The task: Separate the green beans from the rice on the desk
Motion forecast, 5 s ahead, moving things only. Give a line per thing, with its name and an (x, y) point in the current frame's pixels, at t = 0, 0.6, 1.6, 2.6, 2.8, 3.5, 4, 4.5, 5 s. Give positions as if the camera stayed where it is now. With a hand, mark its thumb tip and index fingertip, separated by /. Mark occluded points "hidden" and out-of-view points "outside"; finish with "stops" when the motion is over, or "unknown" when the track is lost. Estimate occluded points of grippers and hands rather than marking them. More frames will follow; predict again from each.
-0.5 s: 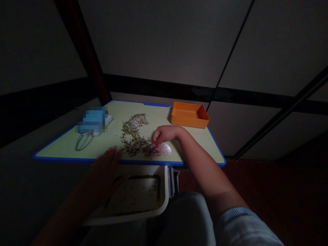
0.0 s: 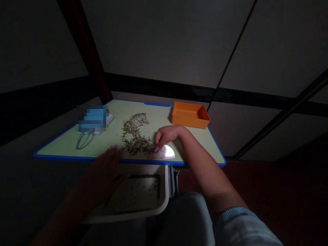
clear pink plastic protractor: (163, 152) (163, 142) (165, 148) (169, 146) (171, 148) (170, 149) (170, 151) (169, 149) (170, 152)
right hand: (158, 152)/(160, 151) (159, 139)/(165, 139) (159, 147)/(161, 145) (167, 145)/(169, 143) (168, 147)/(171, 144) (166, 149)/(171, 145) (165, 151)/(170, 148) (165, 148)/(167, 147) (164, 151)/(167, 150)

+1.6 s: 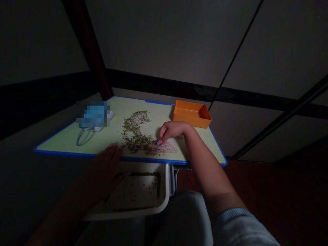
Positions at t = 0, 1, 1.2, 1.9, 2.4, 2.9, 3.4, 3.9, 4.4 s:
clear pink plastic protractor: (166, 147) (170, 145) (172, 146) (171, 148) (170, 150) (169, 148) (170, 151) (175, 148) (173, 152)
right hand: (160, 146)/(162, 144) (168, 144)/(170, 141) (169, 146)/(172, 143) (167, 148)/(172, 144) (166, 150)/(171, 147) (165, 146)/(168, 145) (165, 150)/(167, 149) (169, 148)/(173, 145) (168, 154)/(173, 149)

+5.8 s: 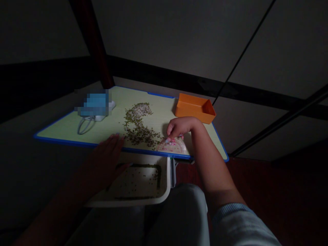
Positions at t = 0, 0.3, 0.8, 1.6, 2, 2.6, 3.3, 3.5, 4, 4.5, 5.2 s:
clear pink plastic protractor: (172, 146) (171, 145) (170, 146) (168, 145) (166, 146) (165, 146) (165, 146) (165, 146) (162, 145) (166, 145) (166, 144)
right hand: (168, 144)/(172, 143) (168, 143)/(172, 142) (166, 144)/(170, 144) (167, 141)/(169, 143) (164, 142)/(168, 144) (162, 142)/(167, 143) (161, 143)/(167, 143) (162, 143)/(167, 143) (159, 142)/(165, 143) (163, 143)/(169, 142) (163, 141)/(168, 142)

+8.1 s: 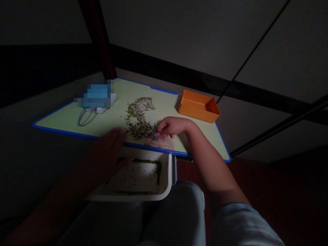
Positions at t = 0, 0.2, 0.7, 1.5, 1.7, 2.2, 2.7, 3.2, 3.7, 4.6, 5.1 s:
clear pink plastic protractor: (161, 141) (161, 142) (160, 141) (159, 140) (158, 140) (175, 131) (174, 135) (175, 136) (175, 139) (174, 139) (175, 141)
right hand: (158, 136)/(164, 138) (158, 137)/(165, 139) (156, 133)/(165, 135) (154, 132)/(164, 133) (152, 134)/(163, 134) (174, 124)/(180, 126) (172, 130)/(175, 133) (171, 132)/(175, 134) (169, 137)/(174, 137) (170, 136)/(174, 137) (169, 139)/(174, 139)

